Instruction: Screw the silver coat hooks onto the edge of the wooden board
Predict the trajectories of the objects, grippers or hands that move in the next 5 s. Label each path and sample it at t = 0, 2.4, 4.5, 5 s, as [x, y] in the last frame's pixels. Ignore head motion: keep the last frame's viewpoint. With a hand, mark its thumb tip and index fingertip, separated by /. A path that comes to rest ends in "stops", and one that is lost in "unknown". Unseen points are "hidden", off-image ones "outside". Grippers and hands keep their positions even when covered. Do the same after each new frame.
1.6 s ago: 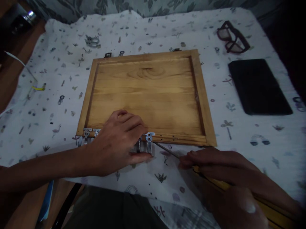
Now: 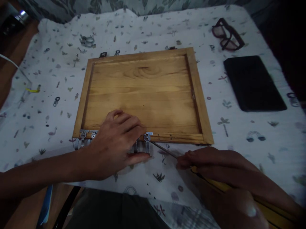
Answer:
yellow and black screwdriver: [208, 178] hidden hidden [207, 190]

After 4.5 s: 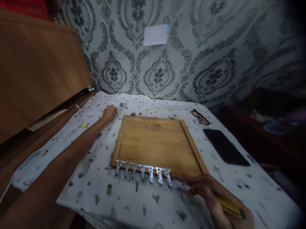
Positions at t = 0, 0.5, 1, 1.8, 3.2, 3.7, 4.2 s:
yellow and black screwdriver: hidden [210, 197] [216, 200] [219, 202] [218, 201] [217, 201] [215, 200]

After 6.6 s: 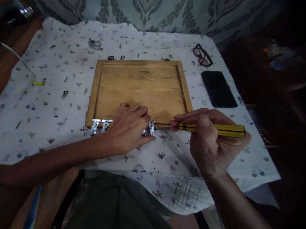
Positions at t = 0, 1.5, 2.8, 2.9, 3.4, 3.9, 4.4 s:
yellow and black screwdriver: [201, 128] [189, 106] [182, 107] [180, 107] [184, 107] [177, 104] [179, 105]
right hand: [198, 114]/[184, 123] [161, 107]/[174, 111] [166, 107]/[185, 109] [166, 107]/[186, 102] [175, 100]/[195, 97] [169, 99]/[183, 94] [194, 99]/[192, 87]

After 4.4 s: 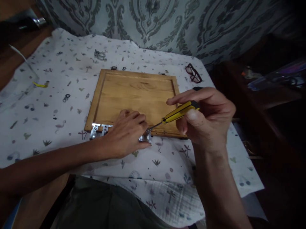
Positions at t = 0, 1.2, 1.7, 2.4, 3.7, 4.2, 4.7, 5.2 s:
yellow and black screwdriver: [175, 115] [181, 117] [181, 116] [179, 116] [188, 112] [177, 141] [191, 124] [191, 126]
right hand: [186, 111]/[185, 101] [173, 119]/[176, 108] [172, 118]/[178, 111] [173, 118]/[173, 111] [188, 110]/[183, 107] [174, 126]/[165, 134] [189, 120]/[187, 116] [185, 120]/[183, 117]

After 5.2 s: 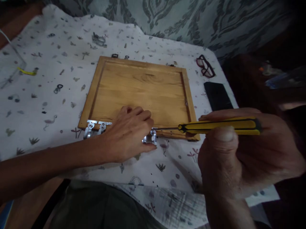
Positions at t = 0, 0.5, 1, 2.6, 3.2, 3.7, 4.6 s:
yellow and black screwdriver: [206, 127] [199, 123] [196, 125] [184, 89] [149, 111] stops
left hand: [153, 146]/[146, 132] [153, 146]/[147, 131] [154, 145]/[146, 132] [158, 150]/[146, 133] [161, 147]/[152, 131] unknown
right hand: [213, 122]/[210, 118] [188, 117]/[207, 124] [185, 132]/[189, 120] [167, 82]/[170, 89] [90, 57]/[91, 49] unknown

